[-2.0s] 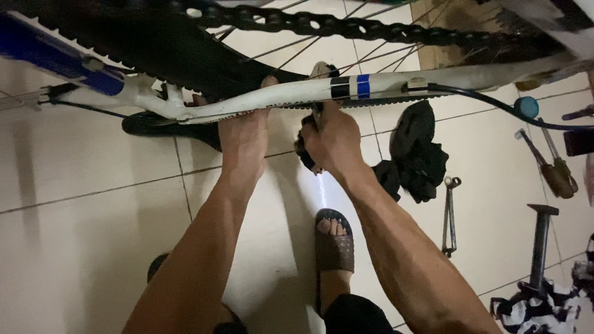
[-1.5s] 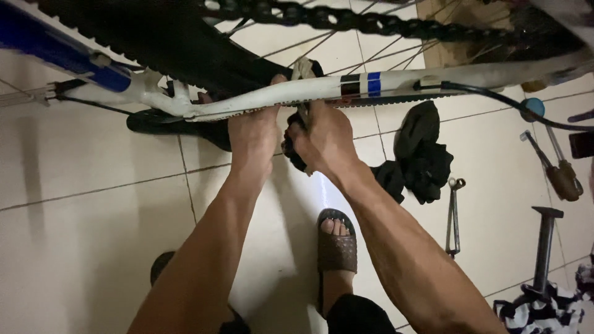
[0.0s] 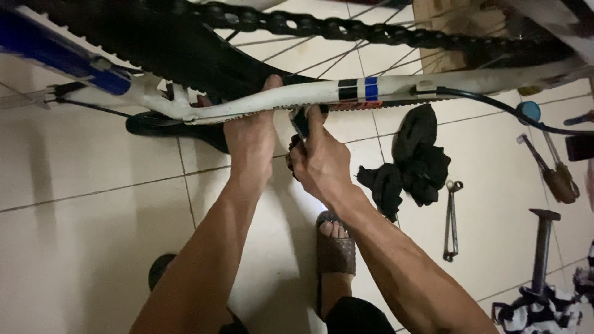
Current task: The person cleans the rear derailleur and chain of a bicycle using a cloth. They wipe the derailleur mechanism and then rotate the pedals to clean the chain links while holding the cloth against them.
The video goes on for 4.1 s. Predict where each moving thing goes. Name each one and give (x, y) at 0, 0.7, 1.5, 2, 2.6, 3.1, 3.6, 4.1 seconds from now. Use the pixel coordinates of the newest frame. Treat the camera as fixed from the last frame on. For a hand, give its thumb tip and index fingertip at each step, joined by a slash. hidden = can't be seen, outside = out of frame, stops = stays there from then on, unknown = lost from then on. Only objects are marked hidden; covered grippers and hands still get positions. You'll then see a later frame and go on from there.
black and beige striped cloth: (299, 135) (294, 144) (308, 142) (316, 140) (306, 132) (300, 137) (298, 142) (309, 145)
left hand: (281, 76)/(254, 73) (283, 79)/(230, 82) (282, 69)/(213, 72) (282, 61)/(224, 60) (283, 60)/(221, 70) (279, 67)/(228, 68) (283, 68)/(238, 61) (285, 73)/(240, 64)
right hand: (299, 148)/(308, 110) (288, 120)/(294, 88) (306, 141)/(314, 111) (311, 133)/(320, 117) (301, 140)/(315, 106) (294, 132)/(302, 121) (298, 130)/(305, 119) (308, 143)/(318, 113)

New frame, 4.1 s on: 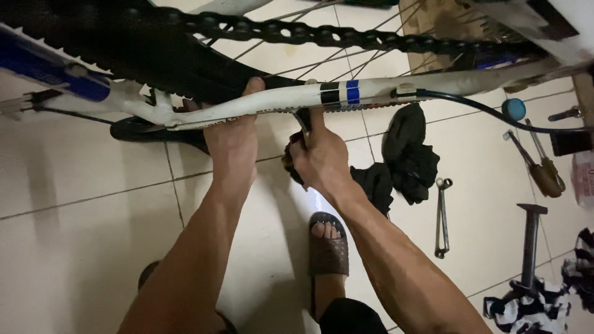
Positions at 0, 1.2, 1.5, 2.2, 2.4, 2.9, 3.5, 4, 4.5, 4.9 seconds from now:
black and beige striped cloth: (296, 148) (311, 153) (312, 157) (307, 173) (305, 169) (296, 136) (291, 139) (288, 144) (290, 146) (282, 149)
left hand: (268, 77)/(223, 68) (300, 146)/(296, 140) (283, 142)/(280, 139) (300, 147)/(299, 145) (305, 144)/(301, 140) (265, 103)/(238, 86) (250, 77)/(210, 74) (257, 79)/(214, 83) (258, 77)/(237, 73) (263, 75)/(231, 73)
right hand: (295, 146)/(303, 116) (345, 151)/(339, 138) (358, 136)/(352, 127) (319, 141)/(342, 113) (316, 115)/(325, 91) (325, 119)/(319, 105) (304, 137)/(305, 108) (291, 130)/(294, 123) (302, 126)/(299, 117) (291, 142)/(296, 108)

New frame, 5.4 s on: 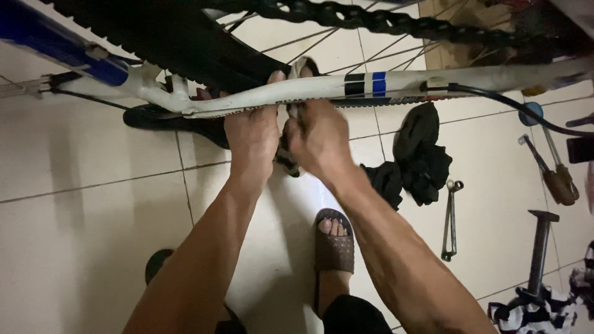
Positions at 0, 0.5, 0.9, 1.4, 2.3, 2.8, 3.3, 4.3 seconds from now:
black and beige striped cloth: (291, 139) (288, 146) (297, 148) (312, 150) (302, 149) (310, 150) (305, 153) (303, 158)
left hand: (289, 72)/(256, 69) (283, 79)/(252, 75) (293, 84)/(271, 84) (279, 67)/(233, 63) (281, 72)/(247, 61) (275, 72)/(242, 63) (274, 73)/(246, 64) (283, 77)/(252, 76)
right hand: (290, 130)/(295, 111) (297, 125)/(299, 114) (317, 121)/(318, 106) (346, 119)/(351, 107) (318, 124)/(323, 102) (339, 127)/(341, 97) (327, 137)/(337, 101) (323, 139)/(335, 87)

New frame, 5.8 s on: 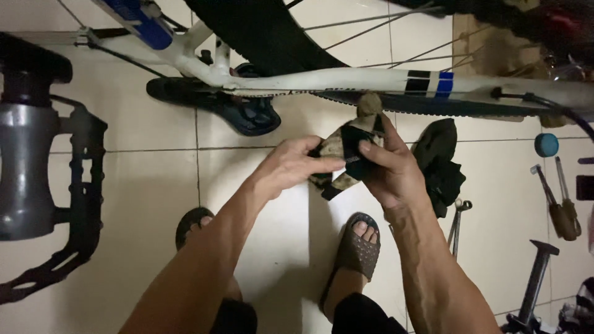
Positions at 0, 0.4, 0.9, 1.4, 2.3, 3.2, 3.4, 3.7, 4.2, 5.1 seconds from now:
black and beige striped cloth: (347, 150) (326, 151) (333, 155) (335, 158) (346, 136) (340, 142) (343, 136) (332, 142) (333, 144) (325, 149)
left hand: (348, 165)/(334, 157) (331, 131)/(333, 136) (346, 148)/(342, 135) (337, 137)/(331, 131) (320, 58)/(272, 34) (320, 62)/(283, 49) (321, 59)/(293, 53) (321, 59)/(298, 51) (321, 57)/(296, 49) (336, 70)/(325, 71)
right hand: (360, 145)/(370, 110) (359, 169)/(358, 170) (325, 186)/(339, 147) (346, 171)/(344, 160) (357, 110)/(359, 95) (364, 108)/(364, 70) (359, 120)/(366, 88) (357, 114)/(359, 111) (361, 117)/(363, 100) (346, 121)/(344, 107)

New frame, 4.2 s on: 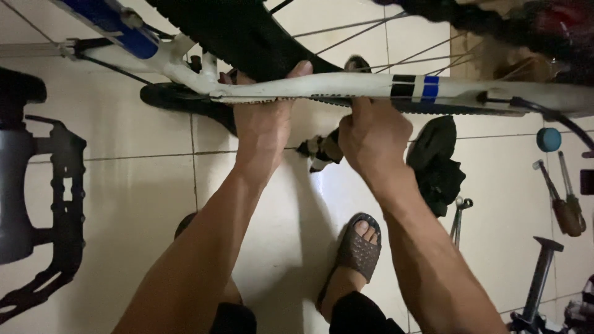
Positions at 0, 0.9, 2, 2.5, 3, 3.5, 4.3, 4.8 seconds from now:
black and beige striped cloth: (327, 148) (318, 153) (328, 156) (322, 155) (323, 154) (317, 155) (348, 157) (336, 151)
left hand: (306, 64)/(282, 55) (325, 75)/(314, 75) (311, 67)/(269, 54) (320, 75)/(307, 70) (319, 73)/(309, 68) (330, 73)/(322, 80) (323, 65)/(303, 66) (316, 87)/(314, 93)
right hand: (353, 120)/(355, 103) (338, 124)/(335, 110) (337, 136)/(349, 95) (333, 125)/(343, 104) (339, 124)/(350, 96) (332, 136)/(339, 100) (360, 138)/(372, 117) (349, 128)/(355, 106)

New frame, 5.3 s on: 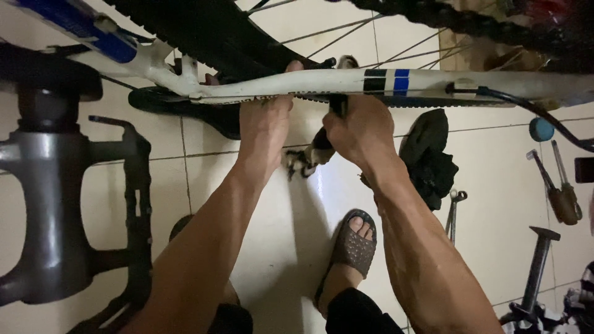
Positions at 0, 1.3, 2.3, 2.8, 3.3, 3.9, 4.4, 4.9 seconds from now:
black and beige striped cloth: (317, 148) (308, 152) (312, 141) (300, 142) (310, 144) (303, 161) (303, 152) (324, 166)
left hand: (299, 89)/(302, 102) (302, 71)/(295, 78) (306, 75)/(299, 75) (286, 62)/(251, 51) (313, 77)/(301, 88) (319, 115)/(309, 122) (304, 108)/(293, 121) (326, 170)/(311, 165)
right hand: (330, 118)/(338, 108) (312, 136)/(318, 89) (322, 101)/(318, 93) (298, 129)/(298, 94) (307, 156)/(317, 108) (298, 167)/(314, 134) (320, 159)/(316, 147) (348, 142)/(346, 142)

